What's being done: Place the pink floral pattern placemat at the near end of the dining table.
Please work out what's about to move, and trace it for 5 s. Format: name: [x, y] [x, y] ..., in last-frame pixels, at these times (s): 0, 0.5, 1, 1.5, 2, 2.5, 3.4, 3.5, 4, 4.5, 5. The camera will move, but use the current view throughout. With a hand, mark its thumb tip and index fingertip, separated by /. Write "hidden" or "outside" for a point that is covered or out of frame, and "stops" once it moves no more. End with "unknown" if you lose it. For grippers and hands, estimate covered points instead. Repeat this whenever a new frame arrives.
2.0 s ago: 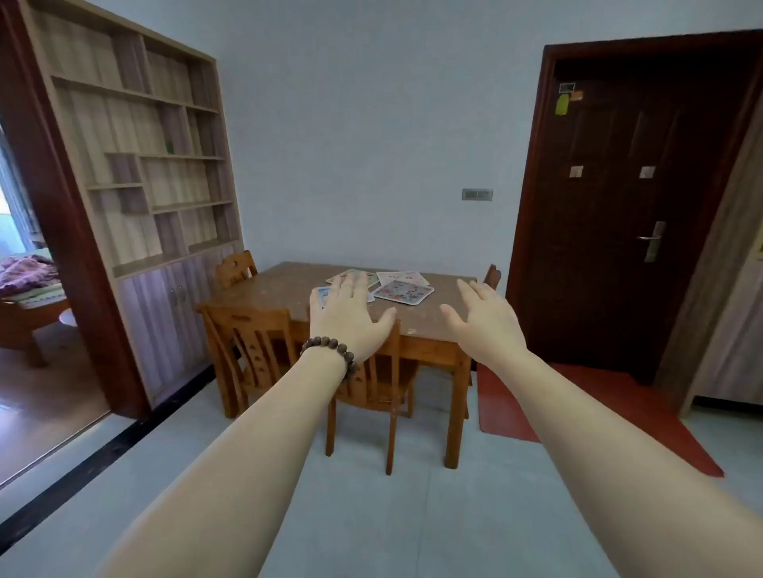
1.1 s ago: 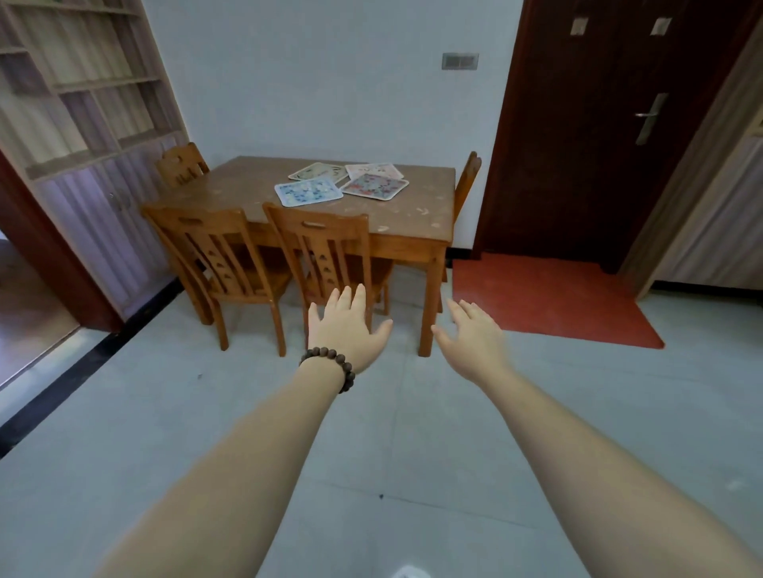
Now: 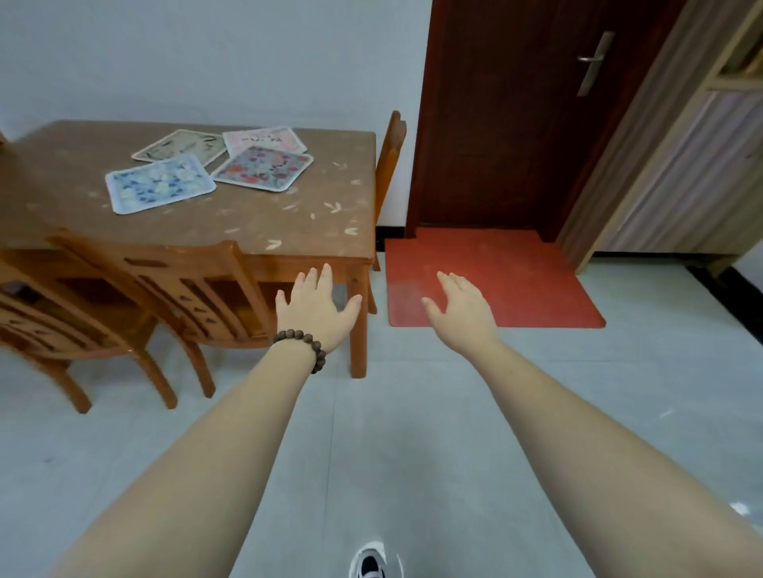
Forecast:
light blue placemat with pink roses: [262, 168] [262, 168] [262, 168] [262, 168] [262, 168] [262, 168] [266, 169] [265, 169] [270, 170] [309, 166] [318, 168]
left hand: [357, 292]/[324, 261] [366, 218]/[342, 202] [386, 145]/[363, 136] [363, 137]/[341, 131] [320, 126]/[297, 124] [313, 135]/[290, 139] [296, 176]/[271, 180] [296, 178]/[270, 182] [303, 180]/[284, 183] [347, 174]/[333, 178] [341, 172]/[316, 178]
right hand: [426, 295]/[442, 270] [418, 221]/[427, 205] [421, 150]/[423, 139] [390, 128]/[388, 118] [339, 118]/[331, 112] [318, 126]/[306, 123] [309, 159]/[294, 153] [308, 161]/[293, 153] [309, 160]/[298, 155] [341, 154]/[332, 154] [355, 161]/[333, 146]

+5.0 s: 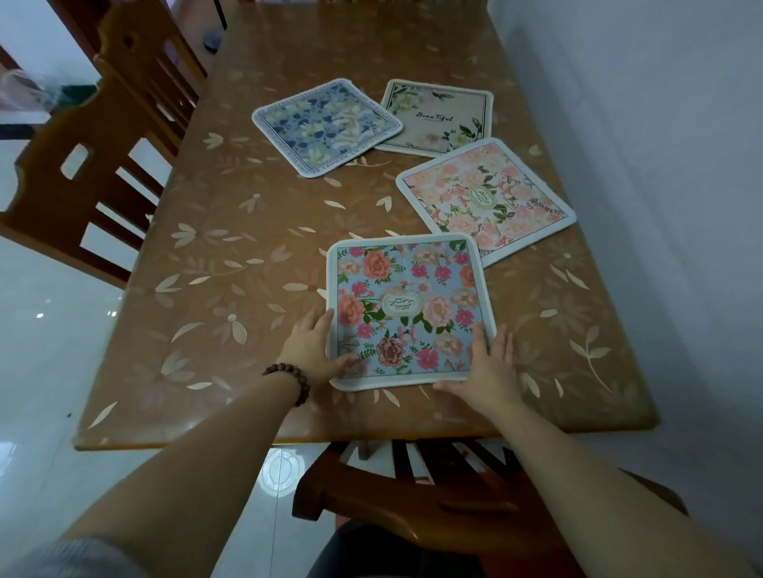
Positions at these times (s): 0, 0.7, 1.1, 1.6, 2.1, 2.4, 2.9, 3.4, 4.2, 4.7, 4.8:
light blue placemat with pink roses: [403, 304] [403, 307] [409, 306] [422, 322] [423, 324] [424, 324] [431, 329] [441, 343] [437, 343] [438, 344] [440, 333]
left hand: [356, 352]/[328, 306] [377, 279]/[355, 239] [361, 310]/[333, 275] [369, 338]/[337, 302] [385, 358]/[350, 315] [387, 390]/[358, 337] [396, 415]/[371, 343] [406, 438]/[382, 356] [410, 439]/[378, 355] [399, 378]/[352, 332] [387, 368]/[339, 326]
right hand: [431, 380]/[481, 320] [445, 372]/[486, 325] [484, 341]/[514, 309] [488, 343]/[519, 317] [469, 351]/[505, 323] [464, 344]/[499, 306] [460, 406]/[499, 333] [483, 434]/[514, 348] [481, 435]/[513, 349] [476, 369]/[507, 322] [468, 353]/[494, 308]

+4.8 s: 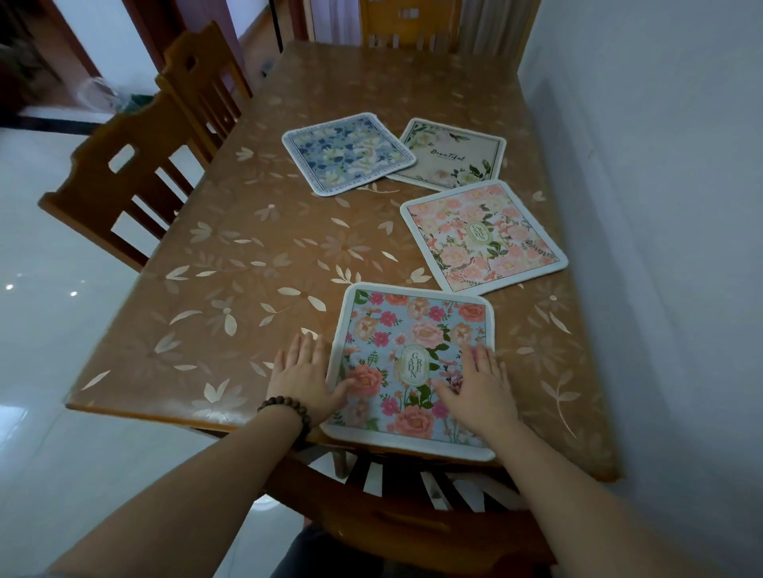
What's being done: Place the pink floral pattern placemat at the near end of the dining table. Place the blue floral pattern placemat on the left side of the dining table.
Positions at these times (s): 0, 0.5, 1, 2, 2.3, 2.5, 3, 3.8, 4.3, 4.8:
blue floral placemat with lettered border: [348, 153] [348, 153] [348, 153] [348, 153] [348, 153] [348, 153] [348, 153] [346, 152] [350, 157] [320, 179]
left hand: [354, 375]/[319, 330] [243, 350]/[216, 313] [34, 334]/[23, 297] [72, 133]/[87, 115] [135, 113]/[156, 91] [169, 109]/[193, 88] [233, 102]/[261, 89] [297, 141]/[316, 120] [301, 151]/[319, 129] [270, 163]/[297, 147]
right hand: [433, 373]/[467, 336] [296, 346]/[324, 310] [114, 325]/[156, 298] [151, 179]/[185, 176] [185, 154]/[216, 151] [203, 159]/[233, 156] [237, 143]/[262, 150] [315, 165]/[342, 171] [325, 173]/[347, 176] [283, 195]/[294, 209]

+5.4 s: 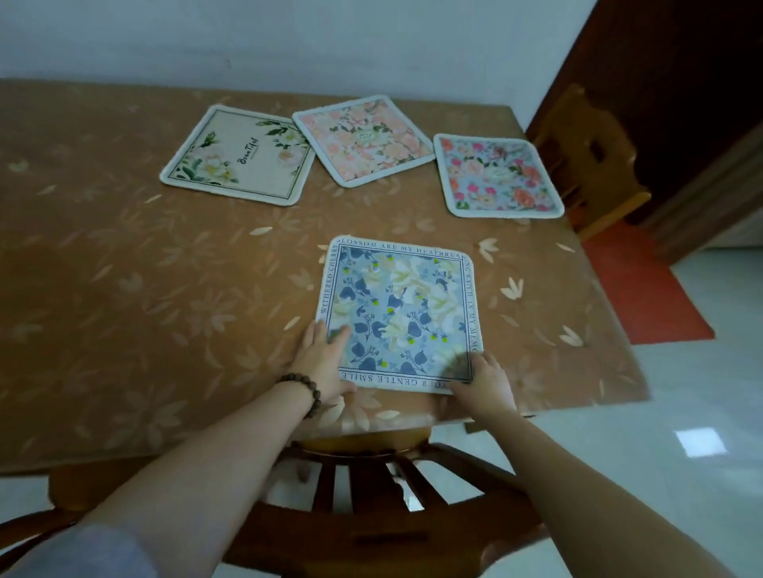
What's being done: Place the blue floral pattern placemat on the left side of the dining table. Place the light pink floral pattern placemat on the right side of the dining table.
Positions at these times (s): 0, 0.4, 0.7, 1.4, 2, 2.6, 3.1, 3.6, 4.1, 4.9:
blue floral placemat with lettered border: [399, 312] [398, 310] [392, 315] [379, 316] [370, 319] [374, 321] [378, 338] [378, 340] [364, 337] [364, 337]
left hand: [357, 381]/[347, 320] [390, 369]/[343, 322] [423, 366]/[363, 351] [400, 354]/[336, 341] [340, 321]/[301, 293] [358, 421]/[314, 339] [345, 433]/[315, 358] [355, 417]/[310, 357] [375, 341]/[344, 307] [472, 242]/[427, 219]
right hand: [454, 383]/[462, 361] [450, 330]/[466, 289] [433, 291]/[435, 251] [439, 301]/[436, 264] [406, 374]/[436, 330] [410, 400]/[438, 335] [418, 420]/[440, 357] [418, 418]/[441, 356] [441, 343]/[457, 308] [507, 225]/[496, 198]

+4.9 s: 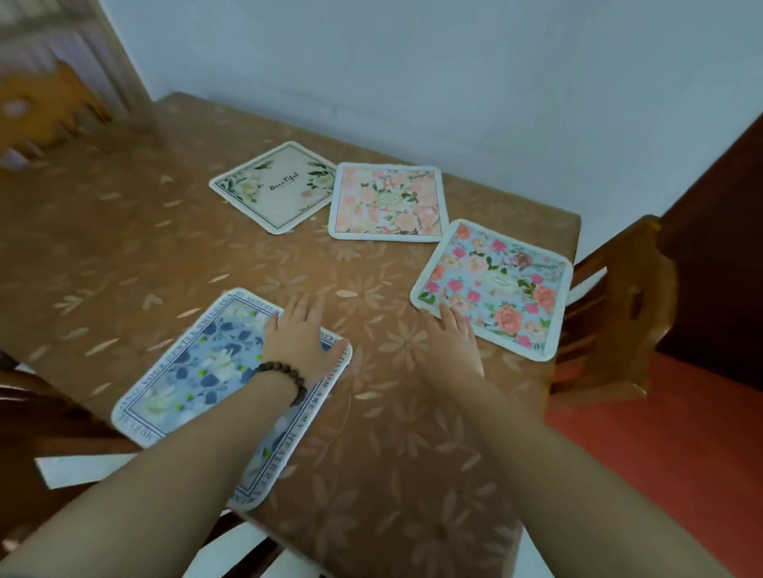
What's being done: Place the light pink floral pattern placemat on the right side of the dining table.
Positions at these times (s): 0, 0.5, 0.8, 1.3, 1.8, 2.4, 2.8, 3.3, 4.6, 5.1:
light pink floral placemat: [389, 201] [389, 201] [389, 201] [389, 202] [367, 201] [257, 229] [145, 276] outside [80, 260] [84, 263]
left hand: [347, 334]/[317, 291] [354, 260]/[331, 227] [360, 237]/[336, 211] [358, 218]/[340, 198] [311, 201]/[307, 188] [144, 248]/[133, 227] outside outside [18, 256]/[26, 233] [8, 298]/[30, 245]
right hand: [413, 336]/[425, 303] [408, 261]/[420, 235] [403, 234]/[418, 209] [421, 215]/[433, 199] [421, 193]/[417, 183] [352, 226]/[348, 203] [245, 282]/[248, 254] [51, 297]/[65, 270] [93, 287]/[115, 278] [79, 290]/[118, 289]

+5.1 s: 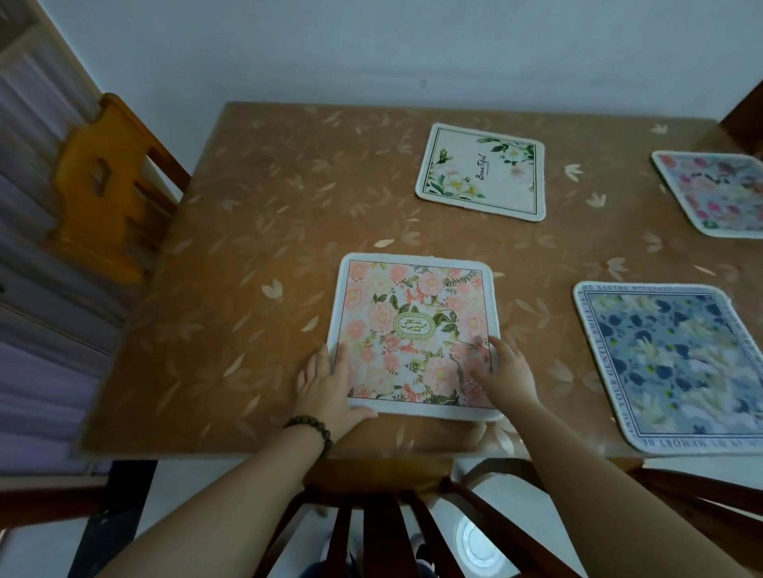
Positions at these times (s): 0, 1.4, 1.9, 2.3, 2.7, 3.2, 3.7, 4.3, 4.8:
light pink floral placemat: [414, 329] [399, 312] [391, 327] [393, 336] [393, 358] [395, 361] [388, 361] [392, 365] [387, 377]
left hand: [379, 406]/[341, 337] [365, 358]/[333, 333] [348, 355]/[317, 317] [361, 416]/[317, 350] [350, 458]/[318, 383] [344, 452]/[316, 384] [336, 451]/[306, 382] [346, 449]/[305, 386] [246, 432]/[197, 394]
right hand: [469, 355]/[489, 337] [471, 333]/[472, 309] [437, 403]/[463, 369] [430, 424]/[471, 368] [437, 447]/[474, 389] [442, 448]/[476, 398] [443, 449]/[468, 399] [435, 443]/[473, 392] [357, 396]/[379, 346]

